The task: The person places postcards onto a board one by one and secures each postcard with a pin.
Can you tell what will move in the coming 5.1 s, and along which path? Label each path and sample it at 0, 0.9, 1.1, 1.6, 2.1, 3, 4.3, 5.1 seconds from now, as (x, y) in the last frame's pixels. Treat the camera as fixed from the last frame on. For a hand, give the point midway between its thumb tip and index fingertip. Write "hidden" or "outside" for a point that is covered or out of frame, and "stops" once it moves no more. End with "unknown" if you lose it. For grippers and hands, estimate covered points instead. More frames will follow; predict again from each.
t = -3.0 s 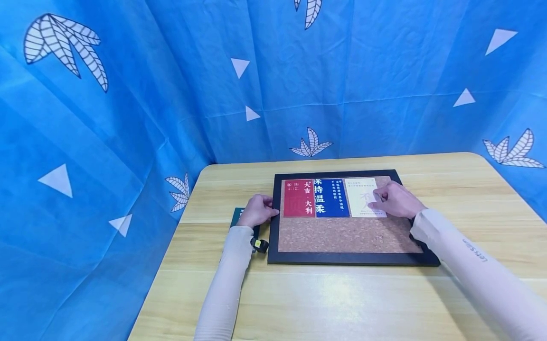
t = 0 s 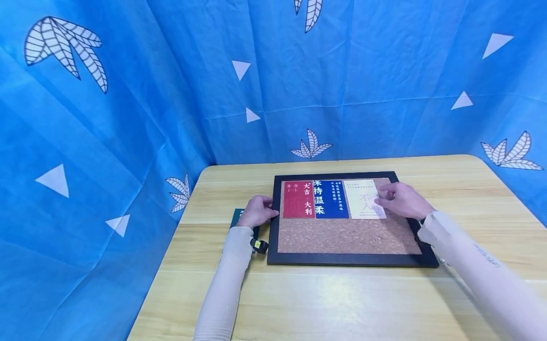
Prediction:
small metal pin: hidden (449, 264) (449, 264) (449, 264) (448, 262) (447, 260) (438, 237) (411, 206)
right hand: (374, 197) (408, 210) (416, 218) (433, 241) (440, 259) (445, 263) (438, 236) (409, 209)

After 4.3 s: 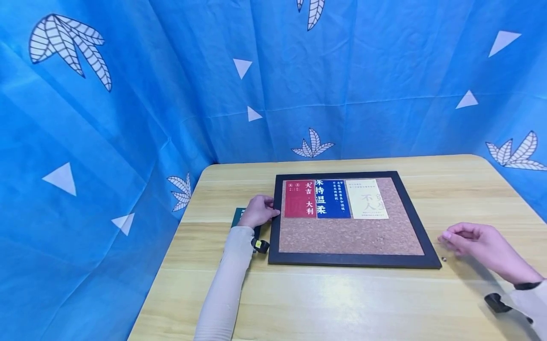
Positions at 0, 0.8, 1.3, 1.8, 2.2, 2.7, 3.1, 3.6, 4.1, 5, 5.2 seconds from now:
small metal pin: (441, 238) (413, 206) (401, 195) (376, 199) (375, 194) (373, 188) (372, 184) (378, 179) stops
right hand: (442, 237) (412, 209) (398, 194) (374, 201) (357, 211) (359, 205) (369, 186) (377, 178) stops

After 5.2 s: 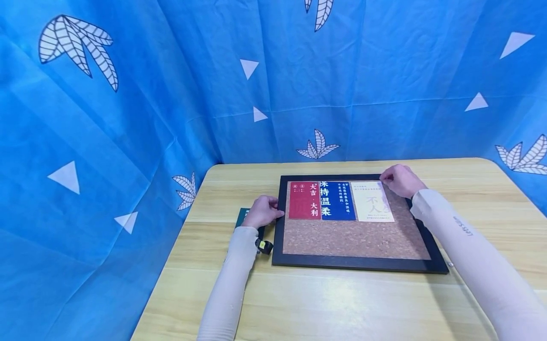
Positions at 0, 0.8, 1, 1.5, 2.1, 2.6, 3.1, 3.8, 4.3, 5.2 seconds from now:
right hand: (380, 180) (379, 181) (378, 181) (376, 183) (375, 183) (377, 183) (378, 184) (377, 183) (377, 185) (378, 191)

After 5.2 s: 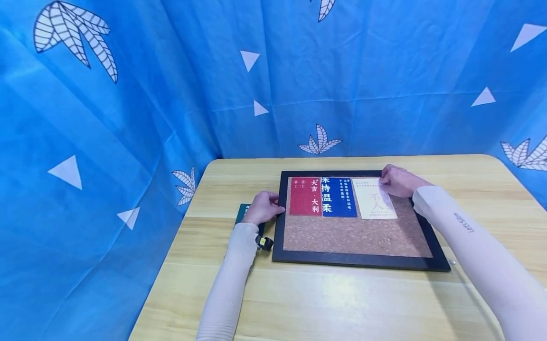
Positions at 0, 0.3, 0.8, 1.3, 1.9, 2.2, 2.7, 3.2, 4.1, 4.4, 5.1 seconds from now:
left hand: (279, 203) (279, 203) (279, 202) (279, 203) (281, 203) (280, 203) (279, 203) (262, 200) (243, 231) (239, 234) (234, 225)
right hand: (380, 188) (367, 190) (363, 194) (364, 189) (393, 197) (421, 207) (421, 214) stops

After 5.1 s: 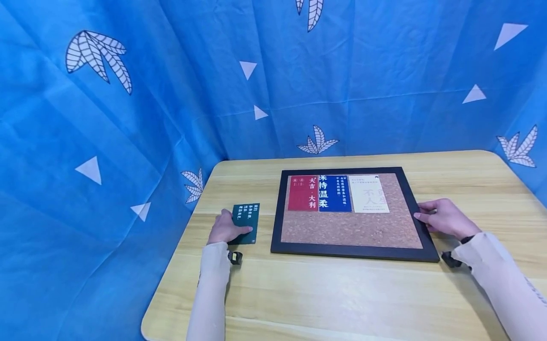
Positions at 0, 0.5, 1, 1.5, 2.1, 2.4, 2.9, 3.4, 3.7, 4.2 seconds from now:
dark green postcard: (244, 224) (244, 224) (245, 229) (237, 223) (261, 203) (280, 201) (314, 210) (332, 217) (336, 220) (340, 227)
left hand: (235, 220) (243, 214) (234, 219) (216, 212) (237, 201) (255, 200) (288, 207) (305, 213) (307, 216) (313, 222)
right hand: (415, 210) (415, 211) (415, 211) (415, 211) (415, 210) (414, 210) (386, 201) (355, 223) (357, 224) (367, 232)

